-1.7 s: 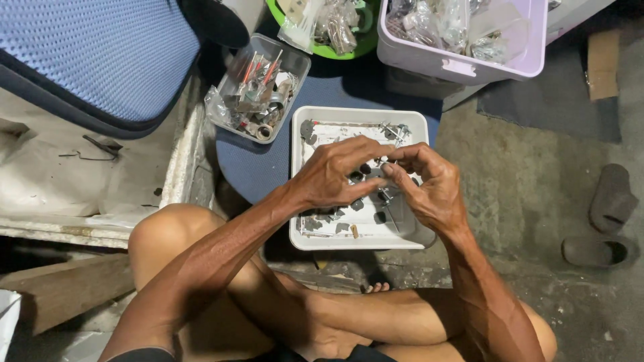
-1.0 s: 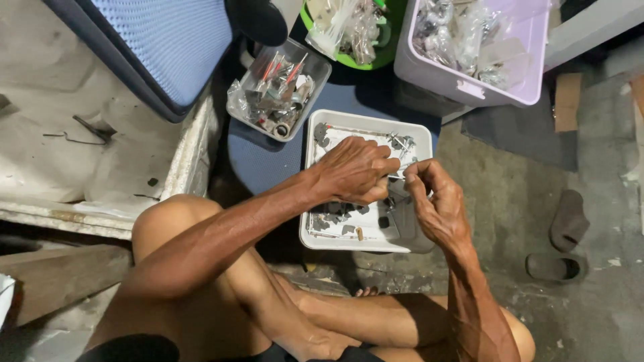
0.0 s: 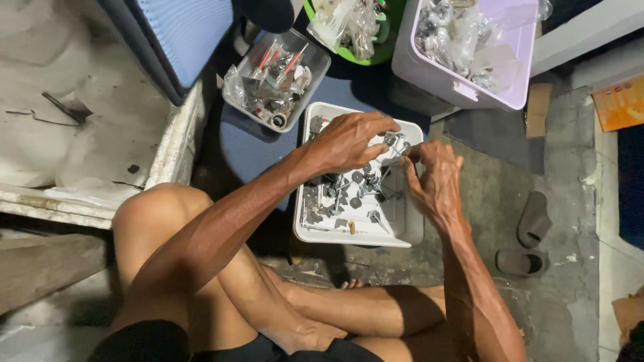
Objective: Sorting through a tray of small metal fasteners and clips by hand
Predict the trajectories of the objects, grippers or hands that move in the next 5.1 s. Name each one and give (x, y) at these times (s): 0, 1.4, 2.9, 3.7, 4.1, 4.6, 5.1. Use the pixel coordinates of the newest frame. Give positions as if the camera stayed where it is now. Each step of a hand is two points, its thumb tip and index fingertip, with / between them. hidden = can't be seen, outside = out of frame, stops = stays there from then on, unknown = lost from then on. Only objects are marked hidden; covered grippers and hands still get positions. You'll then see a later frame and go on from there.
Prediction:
silver roofing nail: hidden hidden (400, 154) (380, 161) (396, 155) (393, 164) (395, 162)
left hand: (384, 143)/(397, 134) (364, 142)/(356, 138) (402, 159)/(402, 154) (372, 153)/(383, 154) (383, 152)/(388, 157) (381, 159)/(373, 169) (401, 170)/(410, 161)
right hand: (405, 162)/(407, 160) (394, 145)/(396, 133) (399, 152)/(401, 148) (393, 166)/(389, 160) (407, 161)/(407, 150) (403, 168)/(397, 156) (399, 161)/(405, 167)

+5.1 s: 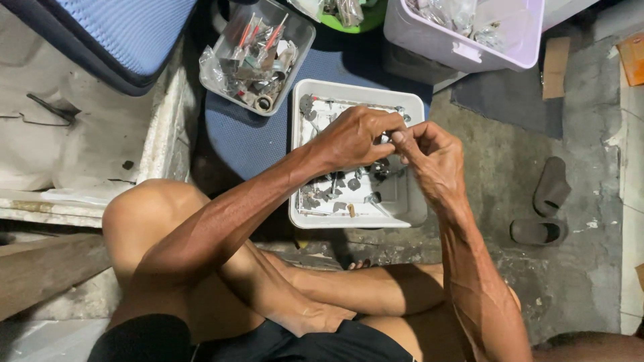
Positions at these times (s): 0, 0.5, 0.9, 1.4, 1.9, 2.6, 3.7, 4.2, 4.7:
silver roofing nail: hidden hidden hidden (395, 134) (392, 147) (400, 157) (392, 157) (402, 141) hidden
left hand: (396, 145)/(406, 135) (373, 92)/(377, 91) (368, 90)/(370, 98) (393, 129)/(394, 121) (388, 150)/(392, 145) (397, 158)/(397, 150) (380, 152)/(385, 145) (392, 141)/(399, 137) (372, 94)/(360, 91)
right hand: (395, 136)/(401, 142) (390, 153)/(386, 150) (357, 144)/(361, 134) (387, 135)/(393, 129) (391, 155)/(399, 146) (394, 159)/(405, 153) (402, 163)/(403, 161) (410, 150)/(411, 147) (386, 164)/(388, 157)

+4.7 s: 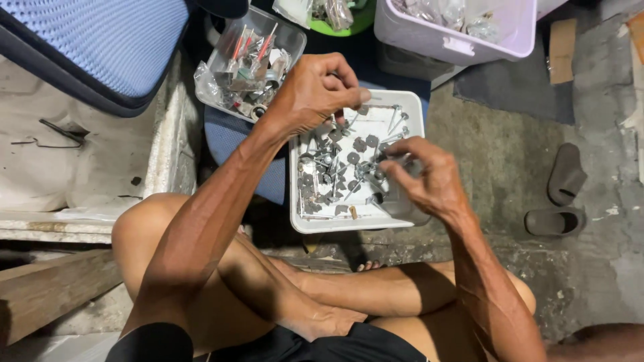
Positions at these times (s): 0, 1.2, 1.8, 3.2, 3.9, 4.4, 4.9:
left hand: (365, 95)/(353, 93) (363, 110)/(359, 111) (360, 110)/(358, 112) (378, 135)/(377, 141) (370, 144)/(373, 135) (348, 146)/(350, 139) (347, 156)/(352, 147)
right hand: (385, 163)/(386, 156) (420, 140)/(405, 123) (398, 146)/(388, 133) (386, 144)/(390, 130) (413, 156)/(412, 146) (357, 171)/(347, 173) (361, 165)/(360, 161)

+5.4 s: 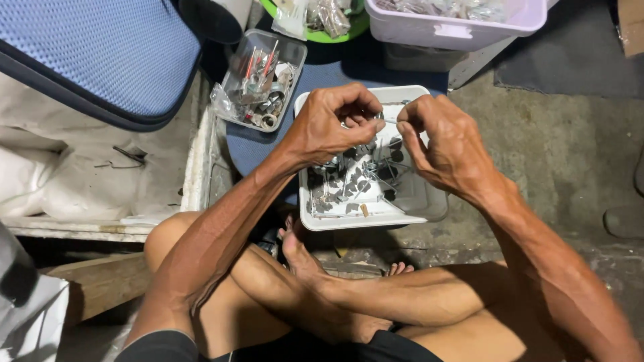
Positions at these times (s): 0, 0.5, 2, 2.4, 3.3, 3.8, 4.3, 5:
silver roofing nail: (388, 121) (359, 144) (363, 144) (367, 153) (367, 157) (363, 155) hidden hidden
left hand: (378, 127)/(379, 112) (363, 152)/(358, 142) (354, 145)/(358, 131) (358, 158)/(360, 142) (360, 164)/(362, 151) (366, 156)/(361, 145) (340, 136)/(336, 134) (347, 154)/(351, 144)
right hand: (404, 126)/(407, 125) (365, 156)/(367, 145) (373, 149)/(370, 148) (381, 152)/(377, 153) (383, 159)/(385, 166) (364, 162)/(357, 134) (372, 150)/(370, 135) (367, 158)/(358, 137)

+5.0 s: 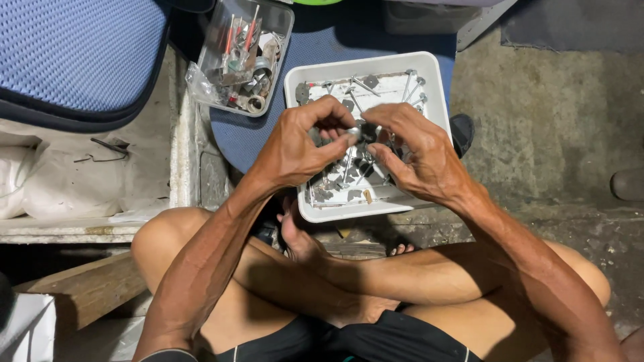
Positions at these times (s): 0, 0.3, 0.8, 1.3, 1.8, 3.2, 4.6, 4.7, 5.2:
silver roofing nail: (353, 134) (364, 135) (357, 149) (352, 139) (325, 115) (366, 139) hidden hidden hidden
left hand: (348, 142)/(352, 130) (357, 140)/(356, 123) (359, 161)/(358, 152) (362, 144)/(362, 145) (330, 129)/(335, 126) (360, 152)/(362, 135) (350, 136)/(356, 130) (351, 135)/(356, 131) (372, 94)/(368, 89)
right hand: (371, 145)/(360, 122) (374, 146)/(373, 148) (379, 152)/(382, 157) (360, 156)/(356, 125) (392, 137)/(389, 133) (381, 142)/(373, 140) (413, 132)/(401, 124) (424, 140)/(420, 132) (401, 155)/(395, 136)

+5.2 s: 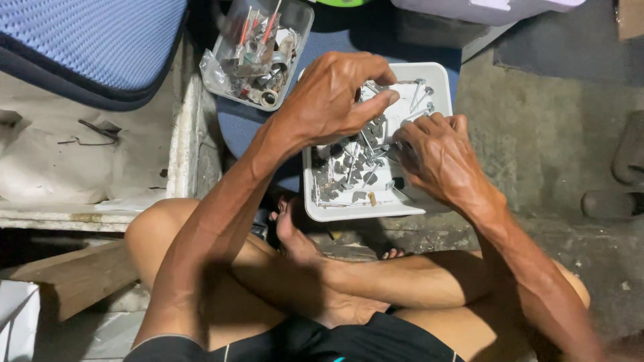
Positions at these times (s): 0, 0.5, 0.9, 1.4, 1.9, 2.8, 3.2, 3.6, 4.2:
silver roofing nail: hidden hidden hidden (382, 126) (386, 130) (402, 95) stops
dark rubber washer: hidden (413, 128) (419, 138) (400, 147) (398, 143) (400, 102) stops
left hand: (394, 94)/(389, 90) (367, 130)/(377, 131) (361, 143)/(367, 145) (369, 120)/(373, 115) (373, 120)/(378, 115) (359, 121)/(369, 121) (363, 138)/(365, 135) (362, 131)/(367, 122) (371, 121)/(382, 112)
right hand: (406, 158)/(402, 140) (423, 136)/(415, 125) (426, 136)/(414, 133) (406, 146)/(394, 143) (403, 146)/(395, 137) (423, 150)/(415, 130) (413, 184)/(411, 179) (411, 162)/(410, 159) (404, 152)/(397, 152)

